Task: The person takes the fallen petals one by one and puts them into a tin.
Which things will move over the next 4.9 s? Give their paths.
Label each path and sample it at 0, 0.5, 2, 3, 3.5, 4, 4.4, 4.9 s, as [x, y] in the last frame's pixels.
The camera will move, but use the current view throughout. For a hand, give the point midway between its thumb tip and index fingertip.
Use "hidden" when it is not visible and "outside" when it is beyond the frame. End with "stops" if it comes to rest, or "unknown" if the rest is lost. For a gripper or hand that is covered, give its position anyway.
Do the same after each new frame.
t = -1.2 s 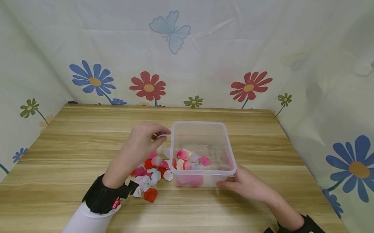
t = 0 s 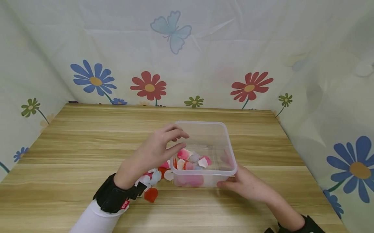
magenta petal: [153, 154] [153, 154] [151, 155] [153, 147] [162, 136] [175, 137] [185, 144] [182, 155]
left hand: [190, 143] [171, 137] [158, 155] [159, 148] [167, 137] [180, 138] [188, 145] [191, 148]

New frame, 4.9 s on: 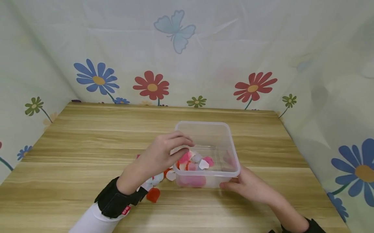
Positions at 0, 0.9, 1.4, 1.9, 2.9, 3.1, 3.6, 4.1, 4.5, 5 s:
bright pink petal: [167, 164] [167, 164] [167, 164] [166, 163] [164, 147] [164, 147] [164, 147] [165, 145] [167, 139] [183, 137]
left hand: [194, 149] [170, 151] [171, 162] [172, 163] [171, 149] [171, 147] [169, 144] [170, 143] [172, 138] [187, 139]

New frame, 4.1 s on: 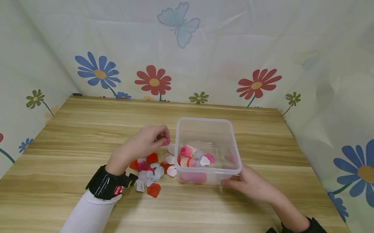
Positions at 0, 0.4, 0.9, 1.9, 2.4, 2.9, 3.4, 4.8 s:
bright pink petal: [167, 142] [169, 135] [185, 134] [182, 160] stops
translucent pale pink petal: hidden hidden hidden hidden hidden hidden [165, 156] [167, 130]
left hand: [172, 140] [174, 135] [189, 136] [178, 130] [173, 153] [174, 157] [172, 154] [171, 130]

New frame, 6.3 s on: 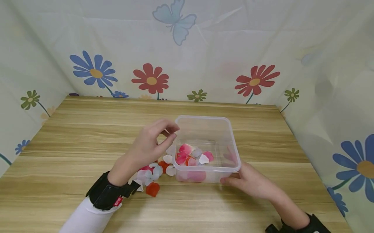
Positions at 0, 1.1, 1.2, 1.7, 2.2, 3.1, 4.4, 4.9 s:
cream white petal: [168, 159] [168, 159] [168, 158] [165, 157] [165, 148] [173, 131] [193, 143] [191, 173]
left hand: [181, 134] [174, 155] [174, 156] [172, 155] [170, 147] [174, 132] [194, 142] [190, 136]

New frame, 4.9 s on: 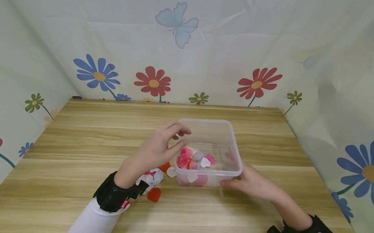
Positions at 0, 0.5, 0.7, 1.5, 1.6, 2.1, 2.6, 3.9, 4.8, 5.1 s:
white petal: [171, 172] [171, 172] [171, 172] [172, 171] [171, 170] [169, 167] [169, 157] [183, 137] [199, 158] [199, 158]
left hand: [192, 139] [175, 144] [175, 158] [175, 169] [174, 168] [174, 163] [172, 154] [187, 137] [179, 130] [173, 133]

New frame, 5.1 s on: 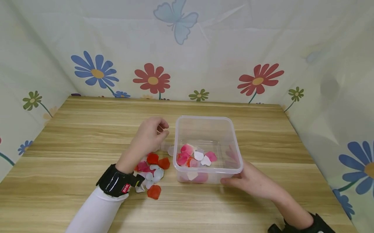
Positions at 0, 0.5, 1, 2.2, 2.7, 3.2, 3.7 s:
translucent pale lilac petal: [165, 146] [166, 146] [167, 146] [165, 130] [170, 129] [184, 137] hidden
left hand: [172, 131] [174, 144] [173, 147] [171, 130] [176, 128] [188, 137] [193, 140]

